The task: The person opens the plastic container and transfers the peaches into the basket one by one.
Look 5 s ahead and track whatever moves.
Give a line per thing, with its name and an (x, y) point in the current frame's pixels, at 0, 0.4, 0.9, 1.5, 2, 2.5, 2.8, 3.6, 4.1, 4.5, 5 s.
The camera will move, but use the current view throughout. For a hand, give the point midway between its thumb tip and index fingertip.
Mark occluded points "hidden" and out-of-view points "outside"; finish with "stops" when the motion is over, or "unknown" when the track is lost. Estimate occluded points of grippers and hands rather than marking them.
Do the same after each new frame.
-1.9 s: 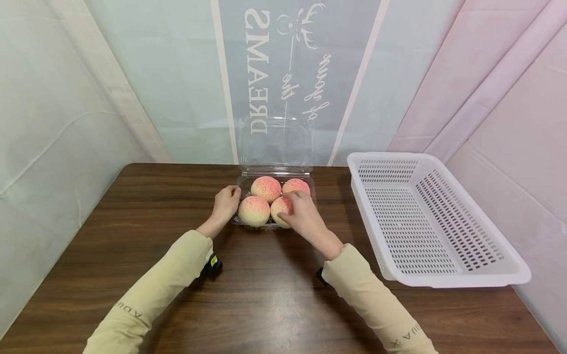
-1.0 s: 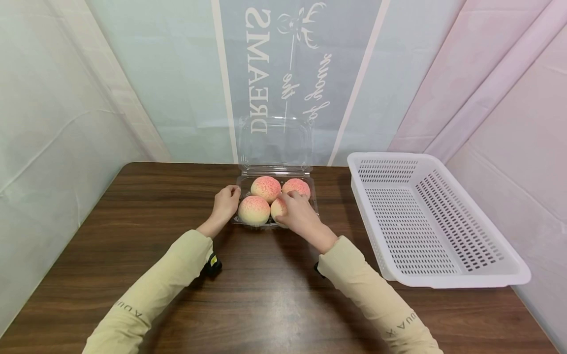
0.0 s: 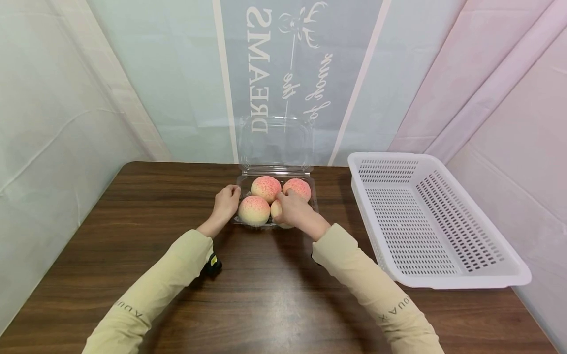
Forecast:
pink and yellow peach: (284, 211) (285, 211) (284, 210) (284, 208) (284, 205) (285, 202) (286, 200) (287, 194) (292, 190) (295, 185) (299, 181)
right hand: (279, 209) (279, 210) (278, 210) (277, 209) (277, 208) (279, 207) (280, 206) (284, 202) (287, 192) (286, 185) (295, 185)

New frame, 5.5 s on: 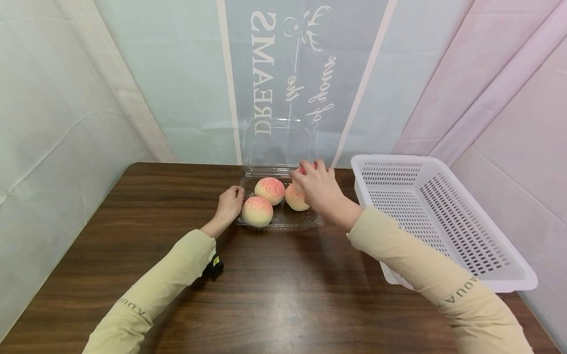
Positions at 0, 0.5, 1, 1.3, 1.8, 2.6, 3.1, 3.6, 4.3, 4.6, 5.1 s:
pink and yellow peach: (307, 180) (314, 176) (323, 173) (327, 171) (337, 168) (356, 164) (366, 166) (376, 168) (384, 175) (383, 179) (381, 184)
right hand: (304, 182) (312, 178) (319, 177) (325, 175) (335, 172) (354, 170) (366, 170) (375, 170) (385, 176) (384, 179) (380, 185)

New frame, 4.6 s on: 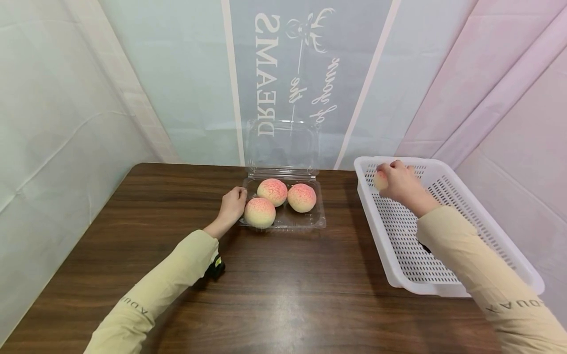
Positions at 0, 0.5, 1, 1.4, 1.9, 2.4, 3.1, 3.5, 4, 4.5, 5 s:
pink and yellow peach: (386, 180) (384, 186) (384, 193) (384, 196) stops
right hand: (387, 181) (383, 187) (382, 195) (382, 196) (384, 193) (385, 190) (384, 185) (381, 184) (375, 181) (367, 179) (358, 180)

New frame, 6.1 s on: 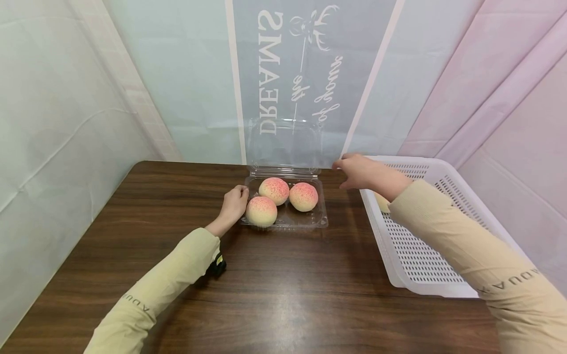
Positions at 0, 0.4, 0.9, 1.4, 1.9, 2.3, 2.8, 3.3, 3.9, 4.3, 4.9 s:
right hand: (343, 180) (336, 180) (325, 184) (317, 187) (312, 187) (309, 189) (306, 193) (304, 194) (298, 201) stops

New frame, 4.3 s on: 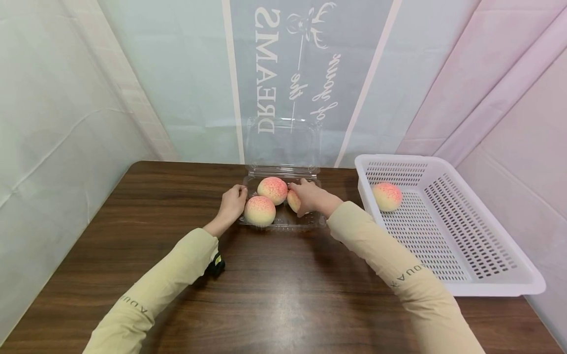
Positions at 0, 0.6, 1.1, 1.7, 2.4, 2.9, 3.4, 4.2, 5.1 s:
pink and yellow peach: (301, 199) (301, 198) (302, 198) (303, 196) (305, 194) (308, 193) (312, 192) (318, 187) (327, 183)
right hand: (296, 201) (298, 201) (299, 201) (301, 200) (303, 198) (307, 197) (311, 196) (319, 190) (325, 186)

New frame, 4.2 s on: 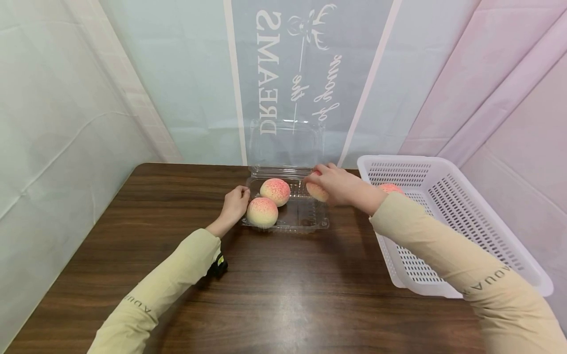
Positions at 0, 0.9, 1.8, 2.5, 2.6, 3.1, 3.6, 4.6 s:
pink and yellow peach: (320, 188) (328, 184) (337, 180) (344, 179) (346, 179) (351, 177) (357, 175) (369, 174)
right hand: (321, 191) (327, 186) (336, 181) (347, 182) (348, 182) (354, 179) (361, 178) (371, 177)

